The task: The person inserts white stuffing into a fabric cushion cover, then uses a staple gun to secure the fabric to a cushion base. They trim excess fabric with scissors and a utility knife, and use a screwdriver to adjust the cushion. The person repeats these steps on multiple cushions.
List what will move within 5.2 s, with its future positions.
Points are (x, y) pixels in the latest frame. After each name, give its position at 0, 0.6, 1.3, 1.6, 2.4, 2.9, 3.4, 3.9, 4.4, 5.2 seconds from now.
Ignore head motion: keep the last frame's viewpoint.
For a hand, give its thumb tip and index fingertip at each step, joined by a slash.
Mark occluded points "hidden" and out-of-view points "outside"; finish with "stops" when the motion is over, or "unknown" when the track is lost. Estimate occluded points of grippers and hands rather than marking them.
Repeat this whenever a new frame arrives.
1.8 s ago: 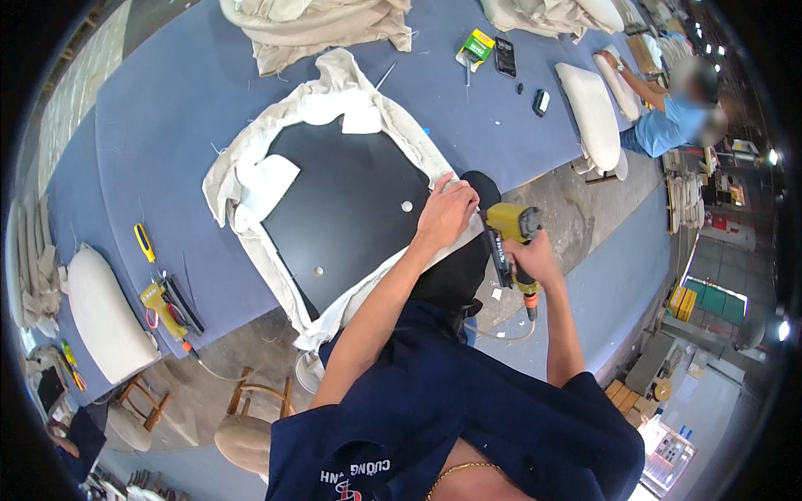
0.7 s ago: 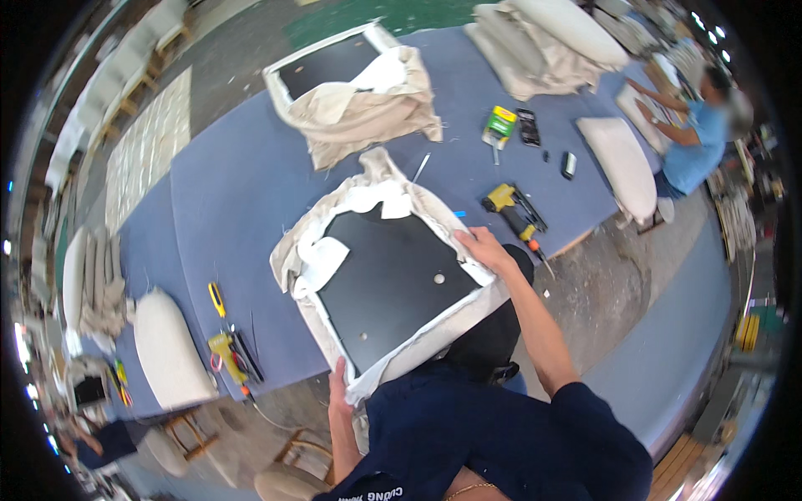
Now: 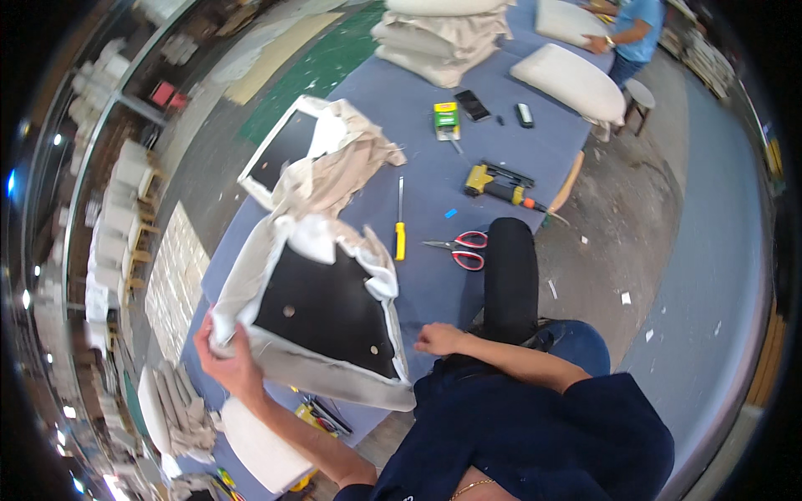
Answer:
beige fabric cushion with black base: (320, 311) (274, 323) (290, 272) (282, 277) (277, 286) (268, 281) (271, 272) (272, 275) (272, 275) (287, 258)
long yellow-handled screwdriver: (400, 225) (400, 225) (408, 239) (412, 237) (441, 223) (350, 279) (348, 282) (359, 262) (356, 266) (343, 286)
left hand: (237, 326)/(214, 319) (279, 323)/(239, 298) (341, 347)/(332, 353) (371, 380)/(325, 379) (236, 286)/(221, 270) (256, 276)/(239, 246) (261, 272)/(246, 233) (265, 280)/(245, 238) (268, 282)/(247, 239) (277, 271)/(259, 232)
right hand: (414, 346)/(425, 344) (440, 291)/(437, 298) (414, 257)/(407, 243) (405, 257)/(410, 248) (455, 275)/(449, 231) (420, 301)/(421, 268) (423, 305)/(418, 275) (439, 281)/(425, 245) (417, 278)/(406, 250) (368, 312)/(371, 309)

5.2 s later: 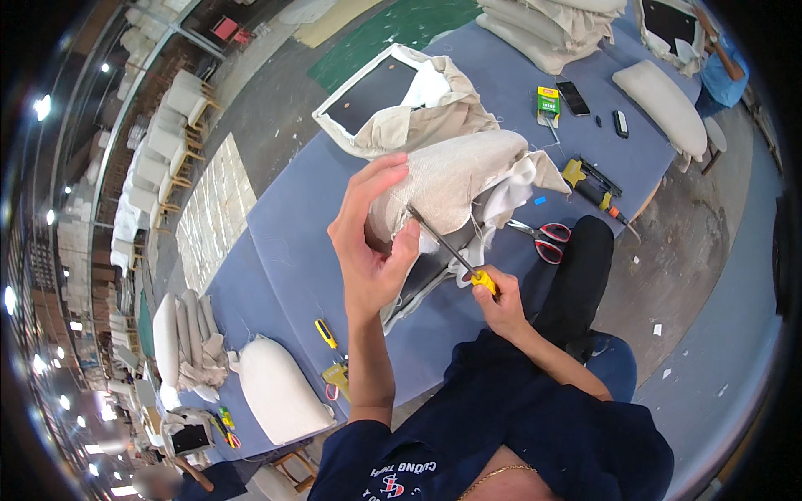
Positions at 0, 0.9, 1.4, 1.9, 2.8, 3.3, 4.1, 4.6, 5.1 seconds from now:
beige fabric cushion with black base: (445, 213) (474, 224) (468, 235) (421, 217) (443, 155) (442, 112) (455, 246) (416, 271) (409, 326)
long yellow-handled screwdriver: (459, 256) (494, 254) (616, 283) (538, 250) (522, 273) stops
left hand: (416, 226)/(403, 172) (463, 250)/(452, 187) (492, 223)/(492, 158) (408, 214)/(397, 161) (432, 71)/(437, 85) (432, 34)/(430, 47) (471, 257)/(438, 200) (420, 291)/(383, 235) (432, 326)/(393, 279)
right hand: (473, 288)/(467, 284) (512, 273)/(495, 278) (580, 275)/(577, 321) (541, 248)/(544, 239) (457, 101)/(453, 139) (439, 64)/(429, 86) (486, 250)/(465, 222) (542, 217)/(544, 220) (537, 204)/(539, 198)

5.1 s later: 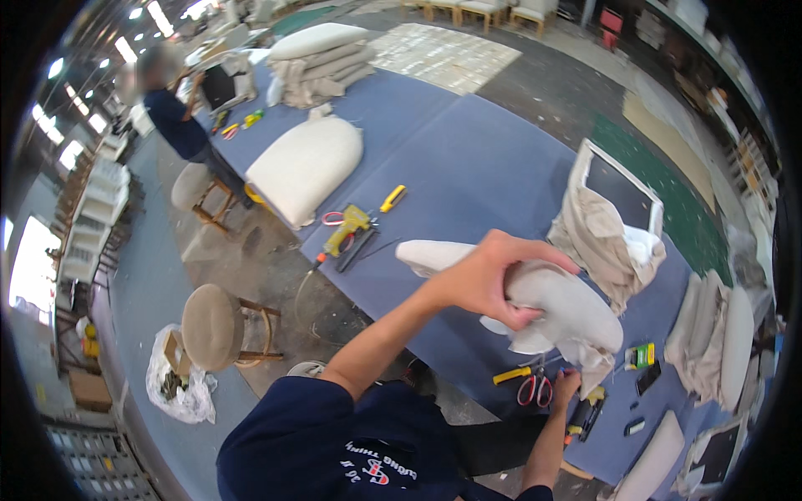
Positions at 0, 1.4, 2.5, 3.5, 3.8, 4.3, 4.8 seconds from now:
beige fabric cushion with black base: (526, 294) (520, 315) (556, 292) (551, 278) (557, 291) (539, 274) (551, 284)
yellow pneumatic staple gun: (586, 412) (586, 412) hidden (614, 435) (632, 401) (636, 349) (644, 365)
small blue piece: (560, 373) (577, 351) (590, 398) (574, 394) stops
left hand: (530, 315)/(569, 271) (548, 359)/(602, 312) (562, 291)/(601, 264) (573, 253)/(607, 230) (581, 263)/(616, 244) (583, 269)/(620, 249) (591, 289)/(621, 266)
right hand: (560, 371)/(566, 371) (593, 331)/(589, 344) (600, 381)/(589, 394) (621, 421)/(625, 411) (624, 406)/(647, 379) (627, 351)/(633, 319) (620, 367)/(630, 345)

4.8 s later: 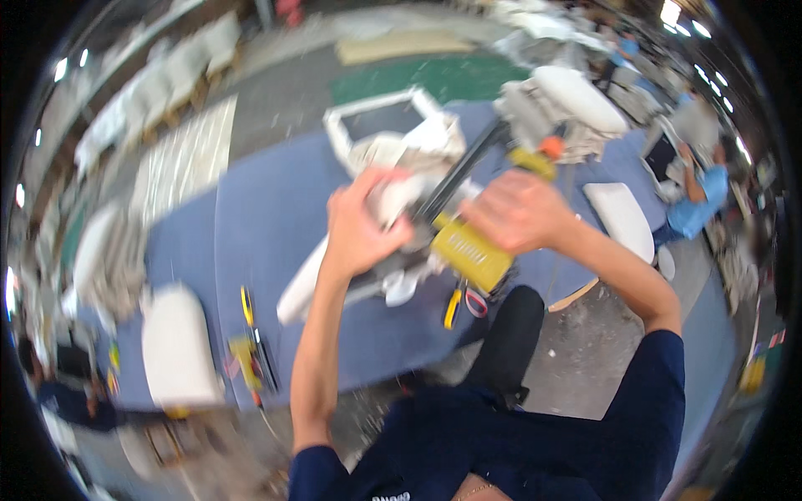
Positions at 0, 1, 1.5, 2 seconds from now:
beige fabric cushion with black base: (376, 244) (389, 215) (415, 200) (406, 216)
yellow pneumatic staple gun: (482, 213) (514, 263) (526, 260) (526, 260)
left hand: (405, 214)/(406, 176) (374, 201)/(352, 153) (416, 167)/(395, 126) (409, 189)/(387, 144)
right hand: (489, 225)/(475, 207) (514, 272)/(519, 256) (504, 287)/(502, 287) (545, 230)/(526, 191)

